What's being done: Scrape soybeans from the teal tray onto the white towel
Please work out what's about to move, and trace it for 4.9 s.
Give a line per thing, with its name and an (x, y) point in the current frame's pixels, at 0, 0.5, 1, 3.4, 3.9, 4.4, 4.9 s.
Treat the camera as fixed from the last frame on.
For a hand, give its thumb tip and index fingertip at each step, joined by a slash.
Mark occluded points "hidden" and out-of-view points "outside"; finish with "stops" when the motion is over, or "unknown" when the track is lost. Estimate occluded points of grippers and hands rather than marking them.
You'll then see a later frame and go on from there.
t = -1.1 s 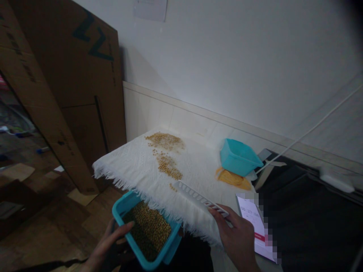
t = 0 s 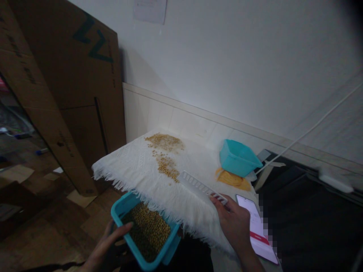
white slotted plastic scraper: (202, 191) (203, 196) (191, 193) (184, 193) (197, 188) (197, 190) (198, 195)
right hand: (213, 195)/(209, 196) (213, 201)/(211, 203) (203, 196)/(198, 200) (198, 194)/(192, 199) (208, 195)/(206, 195) (207, 195)/(204, 196) (209, 203)/(206, 203)

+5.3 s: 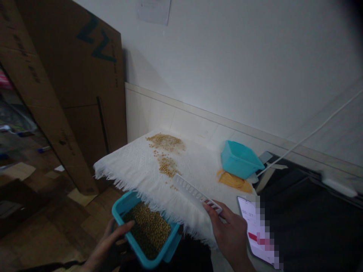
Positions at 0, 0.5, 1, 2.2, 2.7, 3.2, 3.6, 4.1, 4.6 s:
white slotted plastic scraper: (196, 196) (194, 195) (186, 192) (192, 196) (202, 184) (196, 183) (191, 183) (191, 183) (192, 187)
right hand: (206, 203)/(203, 203) (205, 199)/(201, 202) (198, 195)/(191, 198) (204, 200)/(200, 202) (210, 188)/(209, 189) (205, 187)/(203, 189) (202, 186)/(200, 189) (200, 187)/(199, 188) (204, 191)/(200, 193)

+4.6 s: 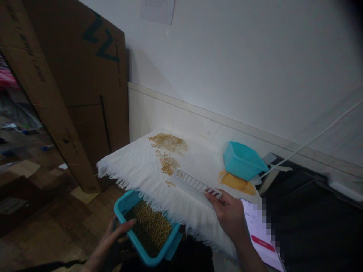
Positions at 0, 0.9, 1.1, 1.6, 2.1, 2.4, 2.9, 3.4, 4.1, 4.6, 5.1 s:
white slotted plastic scraper: (195, 187) (191, 197) (188, 204) (192, 181) (190, 182) (192, 184) (185, 182) (180, 191) (203, 184) (202, 185) (201, 191)
right hand: (207, 192)/(204, 194) (204, 198)/(200, 203) (202, 204)/(197, 209) (203, 186)/(200, 187) (201, 186)/(198, 188) (203, 189)/(200, 190) (196, 187)/(192, 187) (191, 195)/(187, 196) (213, 188)/(212, 190) (210, 191)/(209, 194) (211, 195)/(209, 198)

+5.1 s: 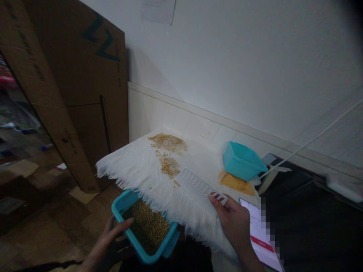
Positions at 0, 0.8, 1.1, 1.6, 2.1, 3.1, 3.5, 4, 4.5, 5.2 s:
white slotted plastic scraper: (201, 191) (199, 196) (200, 196) (198, 197) (200, 192) (194, 188) (200, 185) (198, 187) (188, 189) (168, 191)
right hand: (211, 195)/(209, 198) (211, 201)/(208, 203) (211, 200)/(208, 203) (210, 201)/(206, 204) (211, 192)/(209, 196) (205, 193)/(202, 196) (209, 187)/(207, 189) (207, 191)/(205, 194) (198, 196)/(195, 197) (176, 195)/(174, 204)

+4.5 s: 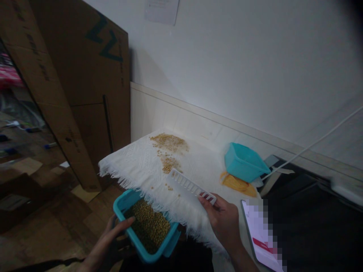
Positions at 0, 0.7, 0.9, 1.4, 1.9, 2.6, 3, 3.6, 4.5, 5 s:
white slotted plastic scraper: (191, 190) (170, 192) (182, 193) (206, 203) (201, 206) (201, 209) (199, 210) (199, 214) (189, 203) (176, 185)
right hand: (200, 197)/(197, 198) (179, 195)/(177, 204) (190, 196)/(187, 201) (217, 207)/(214, 213) (209, 214)/(206, 218) (209, 210)/(206, 217) (207, 212)/(204, 214) (209, 213)/(206, 215) (197, 207)/(195, 217) (185, 189)/(181, 188)

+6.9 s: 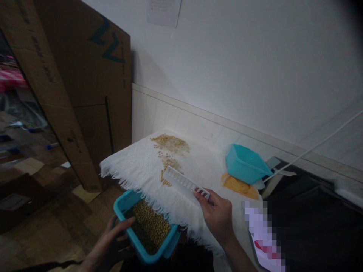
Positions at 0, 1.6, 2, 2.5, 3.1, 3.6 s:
white slotted plastic scraper: (185, 187) (189, 203) (183, 207) (188, 197) (185, 198) (175, 195)
teal tray with soybeans: (146, 226) hidden (144, 224) (144, 223) (143, 222) (140, 218)
right hand: (196, 191)/(193, 191) (201, 206)/(196, 209) (194, 217)/(189, 216) (199, 199)/(196, 202) (195, 201)/(192, 203) (185, 200)/(181, 199)

